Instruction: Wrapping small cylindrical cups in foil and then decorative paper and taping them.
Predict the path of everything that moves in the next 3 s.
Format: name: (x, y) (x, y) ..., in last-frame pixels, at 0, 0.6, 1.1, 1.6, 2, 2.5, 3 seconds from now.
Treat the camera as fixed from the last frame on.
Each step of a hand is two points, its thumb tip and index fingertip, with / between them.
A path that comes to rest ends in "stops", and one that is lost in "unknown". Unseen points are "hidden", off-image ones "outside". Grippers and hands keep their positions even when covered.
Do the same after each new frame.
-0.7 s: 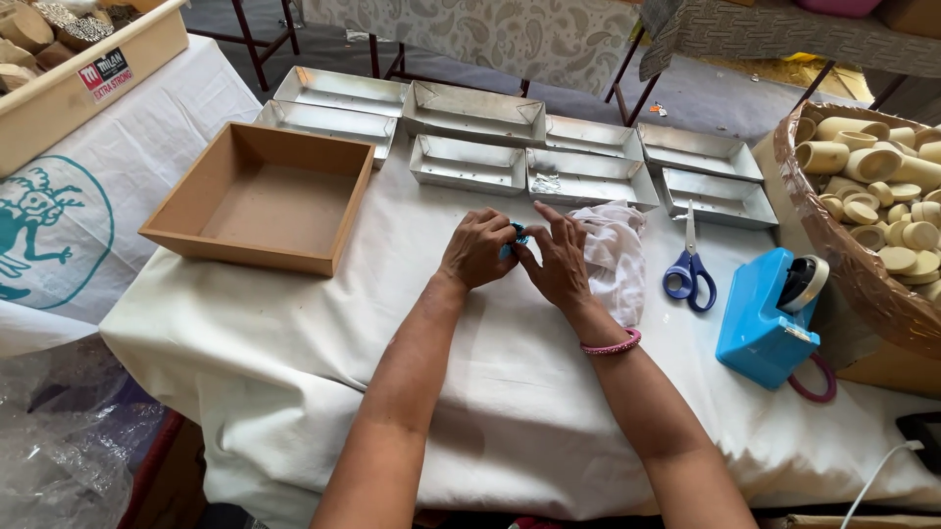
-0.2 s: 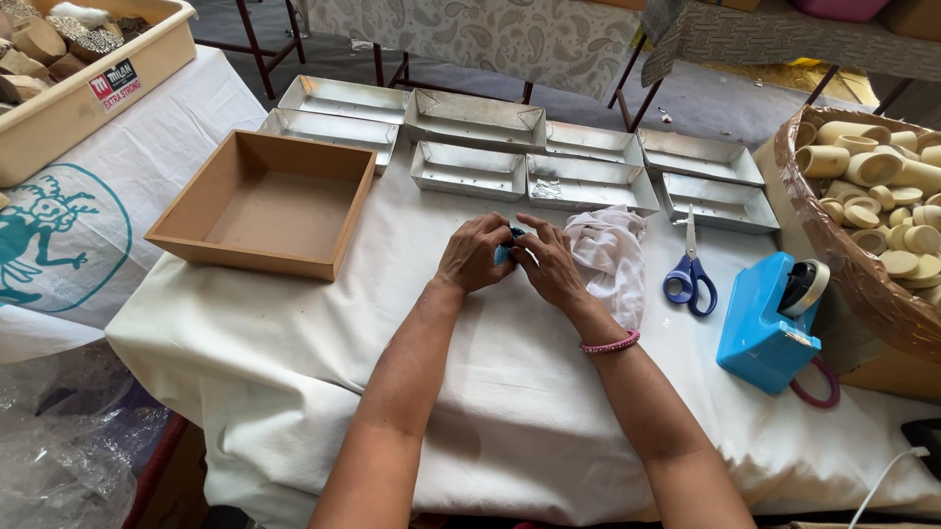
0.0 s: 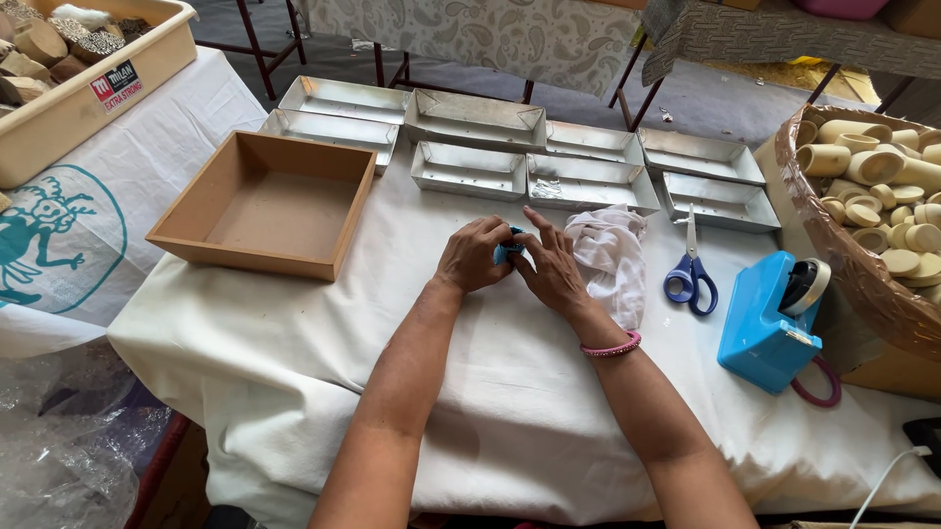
right hand: (515, 258)/(515, 239) (713, 186)/(735, 160) (877, 238)/(918, 239) (520, 239)/(516, 226) (514, 252)/(509, 239) (517, 248)/(517, 240) (516, 249)/(527, 218)

